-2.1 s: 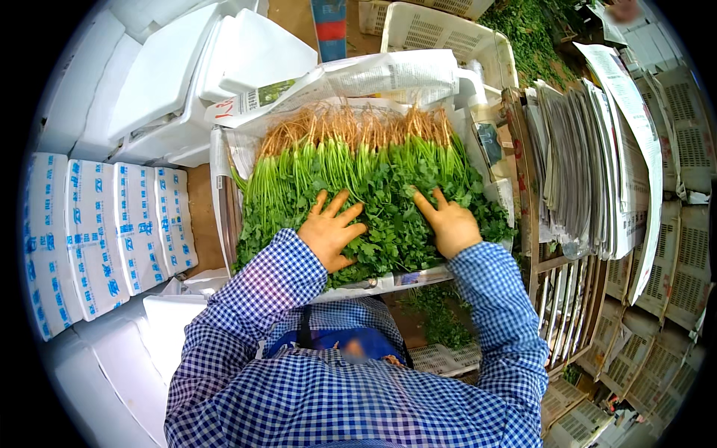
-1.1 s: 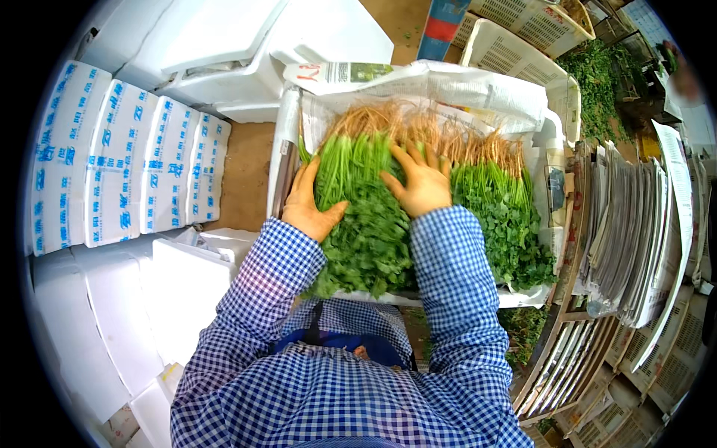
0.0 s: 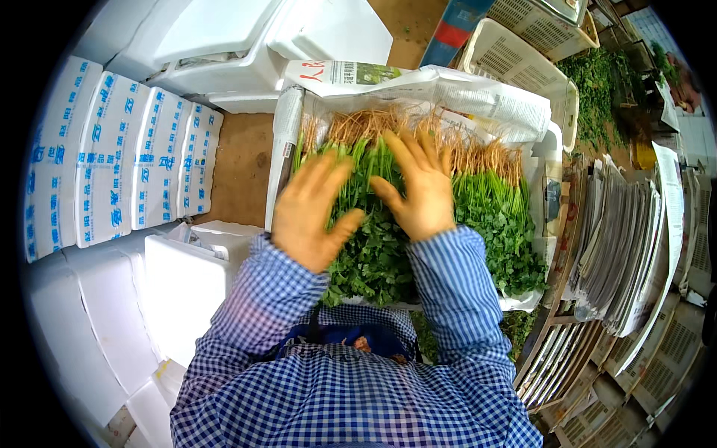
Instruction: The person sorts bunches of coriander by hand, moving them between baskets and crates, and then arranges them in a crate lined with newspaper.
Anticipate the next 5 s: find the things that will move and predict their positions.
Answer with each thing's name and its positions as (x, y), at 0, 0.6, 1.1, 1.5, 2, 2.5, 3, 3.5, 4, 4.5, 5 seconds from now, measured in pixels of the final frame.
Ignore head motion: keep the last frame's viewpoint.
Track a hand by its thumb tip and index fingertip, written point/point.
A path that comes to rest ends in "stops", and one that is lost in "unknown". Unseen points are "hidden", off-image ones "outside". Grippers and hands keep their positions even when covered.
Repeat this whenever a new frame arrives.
left hand: (358, 213)/(345, 163) (384, 238)/(393, 199) (383, 242)/(393, 201) (384, 240)/(397, 199) (385, 237)/(396, 199) (402, 232)/(413, 199) (393, 234)/(404, 194) (407, 201)/(412, 173) (400, 176)/(403, 160) (403, 176)/(420, 155) (404, 179)/(416, 165)
right hand: (373, 182)/(387, 139) (380, 147)/(387, 132) (382, 136)/(386, 133) (448, 177)/(433, 170) (397, 169)/(404, 154) (451, 144)/(440, 147) (458, 244)/(450, 224) (418, 180)/(422, 186) (443, 343)/(440, 335) (429, 214)/(437, 195) (452, 184)/(466, 170)

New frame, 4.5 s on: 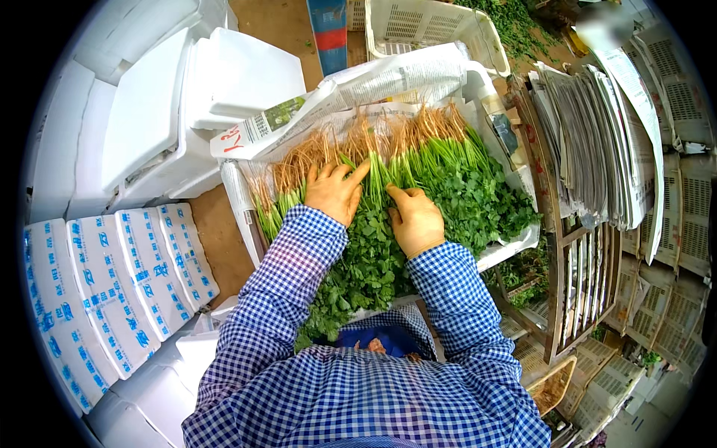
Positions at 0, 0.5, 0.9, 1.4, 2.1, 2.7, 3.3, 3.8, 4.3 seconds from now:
small handful of coriander: hidden hidden hidden hidden hidden (377, 183) (387, 184) (400, 193) (396, 190)
left hand: (356, 186)/(362, 159) (359, 188)/(364, 169) (358, 187)/(357, 173) (361, 182)/(357, 159) (340, 165)/(348, 153) (349, 193)/(342, 169) (366, 179)/(368, 160) (360, 175)/(362, 154) (368, 176)/(368, 153)
right hand: (396, 207)/(394, 187) (400, 172)/(407, 151) (380, 156)/(382, 151) (371, 159)/(371, 148) (362, 160)/(370, 144) (377, 171)/(379, 159) (391, 164)/(397, 154) (393, 176)/(393, 165) (385, 168)/(389, 147)

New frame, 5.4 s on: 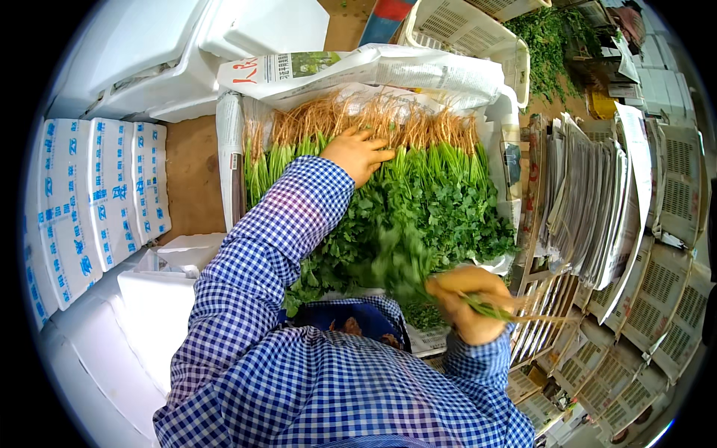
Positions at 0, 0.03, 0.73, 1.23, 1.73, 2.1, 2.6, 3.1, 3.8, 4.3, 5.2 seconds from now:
small handful of coriander: (439, 286) (443, 296) (474, 321) (476, 321) (518, 405) (480, 334) (406, 187) hidden hidden hidden hidden
left hand: (378, 163)/(390, 152) (377, 163)/(389, 152) (462, 291)/(469, 246) (480, 312)/(471, 301) (487, 297)/(482, 297) (451, 294)/(472, 265) (343, 183)/(352, 170) (342, 200)/(358, 176) (349, 218)/(348, 182) (362, 217)/(352, 191) (365, 222)/(360, 196)
right hand: (436, 295)/(441, 283) (445, 312)/(449, 299) (497, 313)/(500, 288) (493, 309)/(491, 286) (505, 368)/(510, 364) (492, 317)/(484, 308) (409, 159)/(430, 131) (387, 188)/(386, 168) (396, 180)/(393, 165) (370, 130)/(364, 114) (341, 131)/(342, 127)

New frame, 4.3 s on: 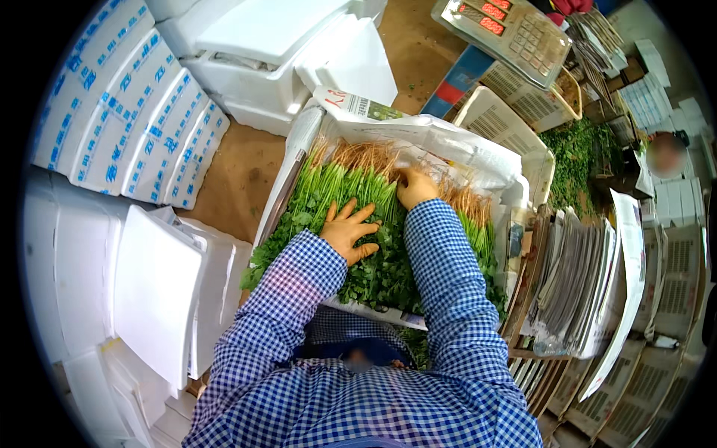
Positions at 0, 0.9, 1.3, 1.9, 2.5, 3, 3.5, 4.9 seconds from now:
newspaper sheet with colour photos: (630, 274) (630, 274) (630, 274) (630, 274) (630, 274) (622, 282) (623, 294) (425, 226)
left hand: (375, 247)/(373, 227) (376, 254)/(378, 233) (378, 254)/(381, 235) (371, 250)/(376, 226) (355, 239)/(361, 216) (353, 228)/(356, 207) (388, 295)/(394, 263) (298, 209)/(274, 205)
right hand: (402, 184)/(401, 171) (380, 177)/(381, 175) (379, 164)/(385, 168) (407, 164)/(407, 163) (584, 340)/(602, 327) (597, 293)/(599, 289) (598, 300)/(599, 298) (419, 290)/(421, 279)

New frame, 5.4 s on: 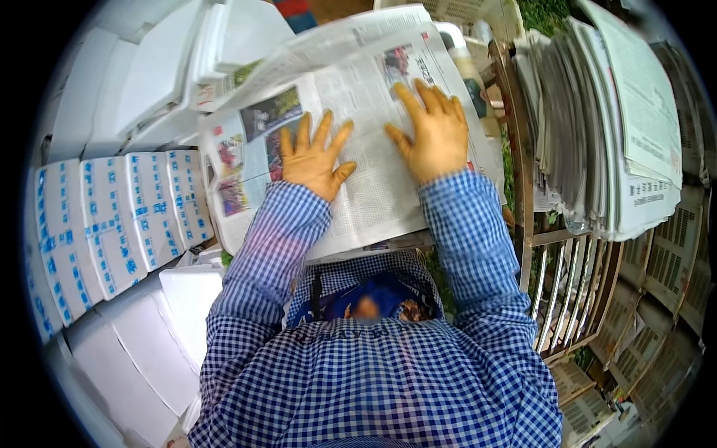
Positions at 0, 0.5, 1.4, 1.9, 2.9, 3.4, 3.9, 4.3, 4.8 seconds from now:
newspaper sheet with colour photos: (342, 151) (344, 140) (406, 206) stops
large bunch of coriander with roots: hidden hidden (463, 431) (449, 418) outside (556, 355) (532, 403) (511, 389) (522, 398)
left hand: (350, 158)/(346, 122) (330, 159)/(338, 128) (499, 303)/(526, 308) (520, 339)/(533, 344) (515, 341)/(528, 343) (499, 374)/(509, 374) (520, 413)/(578, 383) (479, 384)/(492, 361) (501, 370)/(492, 354)
right hand: (398, 126)/(412, 88) (387, 131)/(408, 103) (437, 392)/(445, 391) (417, 408)/(431, 421) (464, 443)/(462, 445) (529, 357)/(544, 353) (520, 402)/(538, 389) (533, 392)/(529, 373) (533, 388)/(540, 345)

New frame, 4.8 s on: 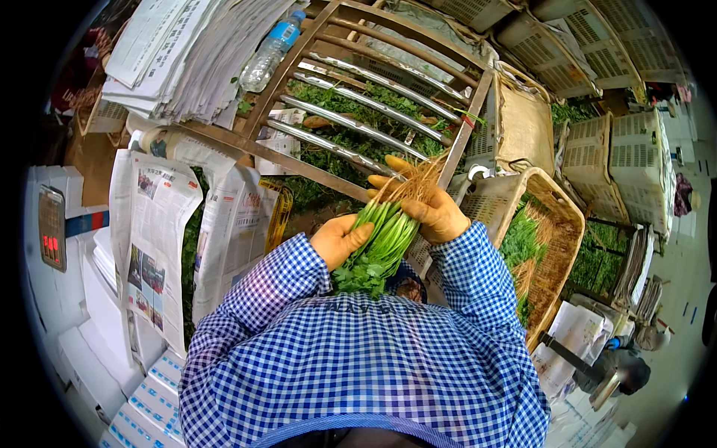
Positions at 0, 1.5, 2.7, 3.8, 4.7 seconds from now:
large bunch of coriander with roots: (383, 235) (230, 237) (171, 176) (213, 204) (213, 204)
left hand: (375, 229)/(380, 223) (270, 256)/(224, 195) (176, 183)/(173, 162) (487, 273)/(505, 272) (491, 262)/(502, 254)
right hand: (411, 205)/(391, 160) (247, 161)/(261, 96) (345, 143)/(351, 107) (502, 328)/(505, 326) (433, 312)/(459, 307)

